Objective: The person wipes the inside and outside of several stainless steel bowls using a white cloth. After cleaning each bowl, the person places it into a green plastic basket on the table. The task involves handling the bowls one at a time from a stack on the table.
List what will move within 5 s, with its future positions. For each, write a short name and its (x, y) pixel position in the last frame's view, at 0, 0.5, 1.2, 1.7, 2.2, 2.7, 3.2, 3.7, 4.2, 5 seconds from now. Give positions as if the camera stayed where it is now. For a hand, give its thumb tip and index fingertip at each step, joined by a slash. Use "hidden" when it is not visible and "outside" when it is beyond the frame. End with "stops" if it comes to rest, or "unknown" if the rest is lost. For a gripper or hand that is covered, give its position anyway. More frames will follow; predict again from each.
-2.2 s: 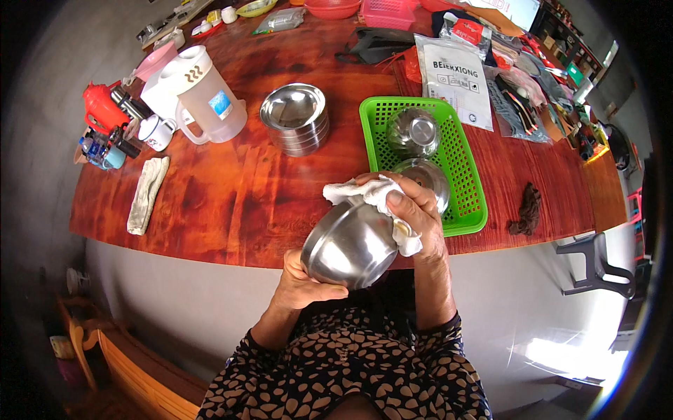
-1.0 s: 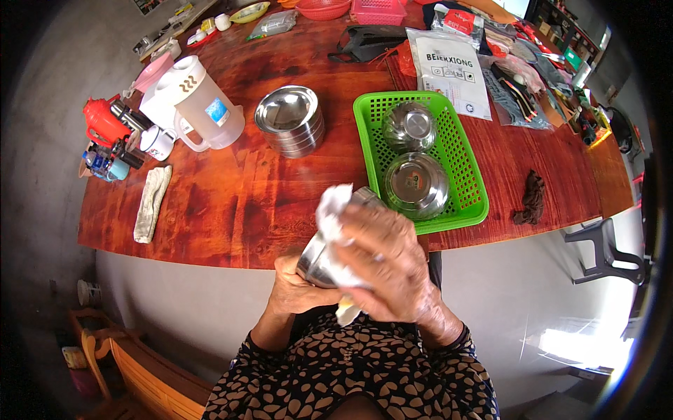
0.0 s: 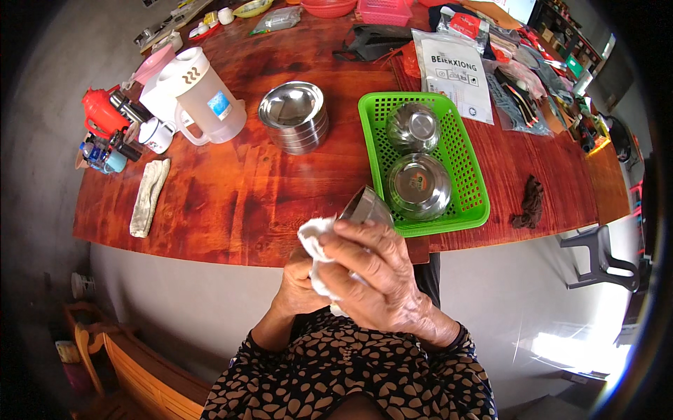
stainless steel bowl: (363, 212) (351, 241) (350, 243) (368, 212) (346, 243) (345, 229) (340, 224) (365, 204) (324, 204) (334, 212)
white cloth: (320, 250) (391, 206) (383, 211) (336, 244) (381, 194) (405, 204) (382, 211) (331, 225) (374, 234) (365, 191)
left hand: (359, 283)/(350, 259) (362, 289)/(352, 266) (369, 284)/(360, 259) (357, 278)/(349, 251) (357, 292)/(348, 260) (329, 282)/(325, 218) (331, 265)/(327, 212) (358, 282)/(351, 243) (288, 239)/(302, 193) (304, 220)/(323, 192)
right hand: (338, 284)/(326, 268) (389, 219)/(398, 184) (371, 228)/(381, 196) (341, 279)/(325, 261) (390, 217)/(384, 191) (410, 226)/(405, 199) (388, 233)/(381, 213) (345, 253)/(334, 236) (381, 227)/(384, 201) (375, 221)/(357, 198)

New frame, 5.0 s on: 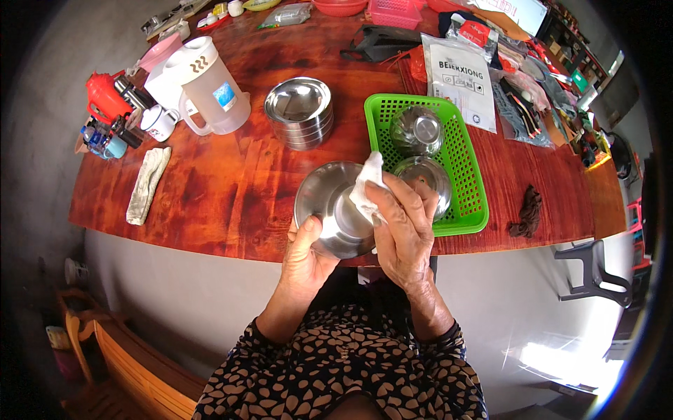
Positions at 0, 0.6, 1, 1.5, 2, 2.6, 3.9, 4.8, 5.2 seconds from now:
stainless steel bowl: (336, 210) (341, 226) (336, 199) (340, 202) (350, 208) (345, 197) (342, 214) (332, 230) (343, 207)
white cloth: (369, 190) (339, 190) (312, 234) (390, 201) (402, 188) (363, 224) (321, 213) (358, 197) (315, 253)
left hand: (306, 215)/(326, 189) (297, 219)/(333, 208) (281, 198)/(333, 187) (284, 196)/(323, 177) (290, 199)/(329, 178) (336, 228)/(330, 185) (265, 212)/(325, 189) (280, 221)/(332, 187) (266, 224)/(308, 214)
right hand: (378, 221)/(362, 197) (361, 212)/(343, 191) (332, 266)/(318, 251) (388, 223)/(382, 200) (411, 200)/(407, 175) (359, 240)/(370, 212) (333, 242)/(325, 222) (352, 209)/(369, 181) (332, 267)/(312, 253)

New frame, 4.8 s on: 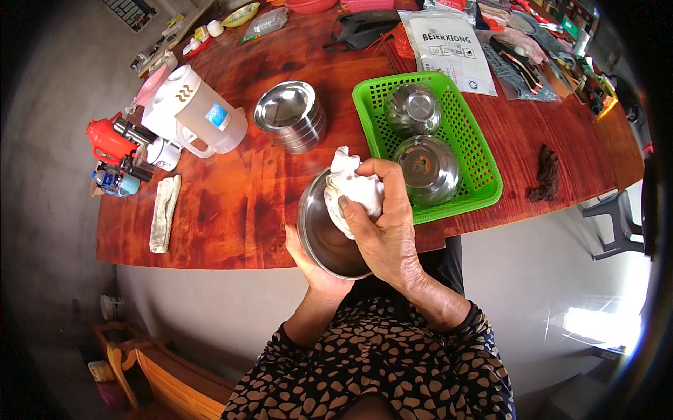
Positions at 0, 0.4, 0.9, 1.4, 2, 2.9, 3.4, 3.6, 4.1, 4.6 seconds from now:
stainless steel bowl: (334, 228) (344, 203) (346, 234) (345, 214) (326, 195) (479, 126) (474, 123) (473, 123) (480, 99) (437, 104)
white cloth: (351, 191) (315, 254) (343, 174) (345, 262) (374, 248) (438, 250) (435, 247) stops
left hand: (280, 228)/(327, 185) (272, 233)/(309, 216) (280, 216)/(327, 185) (277, 218)/(326, 195) (273, 205)/(305, 174) (487, 149)/(460, 92) (482, 154)/(454, 91) (481, 154)/(453, 89) (480, 137)/(473, 69) (433, 133)/(448, 85)
right hand: (348, 204)/(359, 173) (336, 266)/(309, 255) (367, 205)/(355, 180) (358, 266)/(340, 254) (382, 261)/(374, 239) (439, 269)/(439, 240) (436, 265)/(436, 239) (434, 266)/(437, 241) stops

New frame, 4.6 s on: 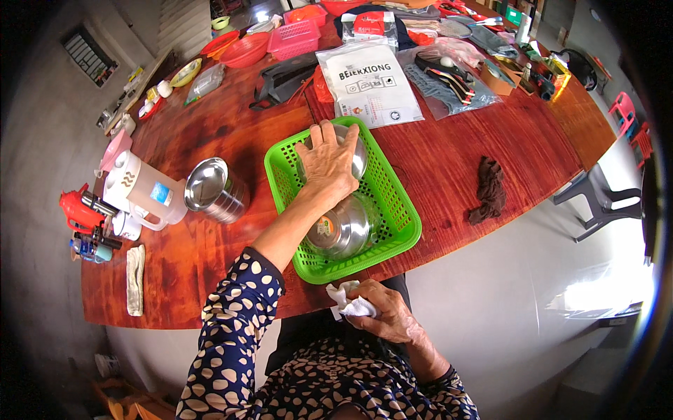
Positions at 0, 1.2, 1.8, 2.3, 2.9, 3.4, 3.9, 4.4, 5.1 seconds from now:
stainless steel bowl: (345, 153) (331, 159) stops
stainless steel bowl: (208, 185) (208, 185) (208, 184) (188, 196) (263, 253) (270, 284) (262, 281) (263, 271) (252, 275)
white cloth: (350, 301) (339, 310) (326, 313) (320, 316) (255, 286) (283, 237) (306, 245) (281, 290) (302, 260)
left hand: (346, 184)/(354, 130) (272, 185)/(235, 153) (231, 198)/(229, 195) (207, 211)/(205, 205) (263, 295)/(260, 283) (271, 300)/(268, 292) (249, 300)/(251, 299) (236, 285)/(247, 282) (209, 295)/(222, 268)
right hand: (352, 320)/(350, 295) (343, 325)/(338, 304) (331, 329)/(326, 308) (326, 331)/(320, 309) (261, 309)/(249, 286) (287, 246)/(286, 233) (310, 255)/(306, 235) (285, 304)/(270, 296) (307, 290)/(294, 262)

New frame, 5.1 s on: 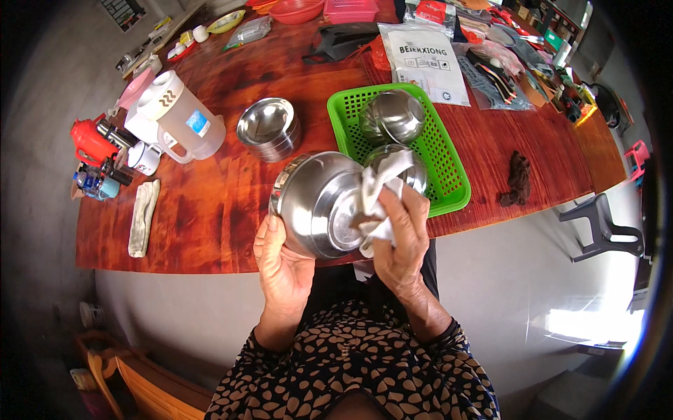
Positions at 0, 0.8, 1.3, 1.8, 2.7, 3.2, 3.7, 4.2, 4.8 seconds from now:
stainless steel bowl: (321, 205) (342, 194) (344, 228) (346, 231) (328, 251) (355, 185) (341, 232) (309, 222) (313, 191)
white cloth: (381, 194) (314, 228) (370, 177) (371, 179) (332, 202) (303, 232) (380, 182) (316, 201) (378, 168)
left hand: (264, 222)/(282, 196) (311, 241)/(317, 234) (330, 261)/(323, 254) (320, 273)/(312, 263) (354, 271)/(347, 246) (341, 276)/(330, 235) (351, 298)/(324, 253) (308, 269)/(299, 191) (254, 237)/(283, 184)
right hand: (375, 229)/(377, 193) (338, 254)/(321, 233) (379, 213)/(371, 177) (385, 198)/(365, 169) (343, 245)/(336, 194) (317, 267)/(306, 240) (387, 179)/(363, 153) (343, 258)/(327, 213) (379, 200)/(379, 161)

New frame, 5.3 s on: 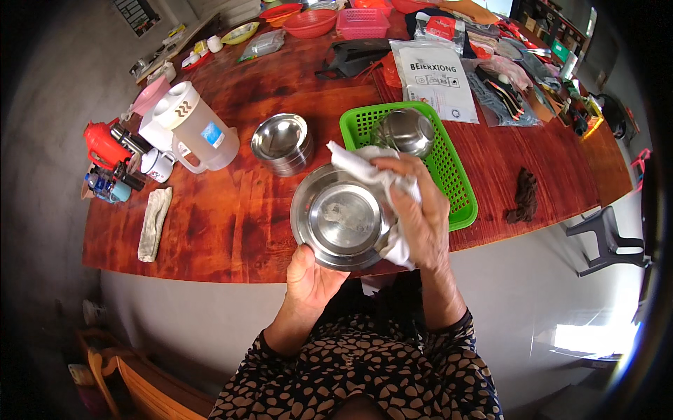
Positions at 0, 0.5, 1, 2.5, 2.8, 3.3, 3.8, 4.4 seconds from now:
stainless steel bowl: (343, 216) (331, 207) (335, 202) (333, 218) (329, 193) (348, 220) (351, 238) (321, 217)
white cloth: (381, 187) (359, 203) (333, 239) (342, 192) (324, 224) (381, 218) (363, 205) (330, 205)
left hand: (298, 249)/(328, 206) (291, 221)/(327, 193) (289, 229)/(322, 209) (333, 249)/(351, 226) (331, 258)/(345, 229) (341, 270)/(358, 253) (336, 276)/(352, 259) (301, 254)/(324, 228)
right hand: (400, 184)/(382, 164) (355, 242)/(353, 217) (347, 273)/(329, 258) (339, 182)/(343, 157) (332, 270)/(312, 240) (369, 165)/(361, 166) (364, 201)/(355, 179) (320, 257)/(318, 224)

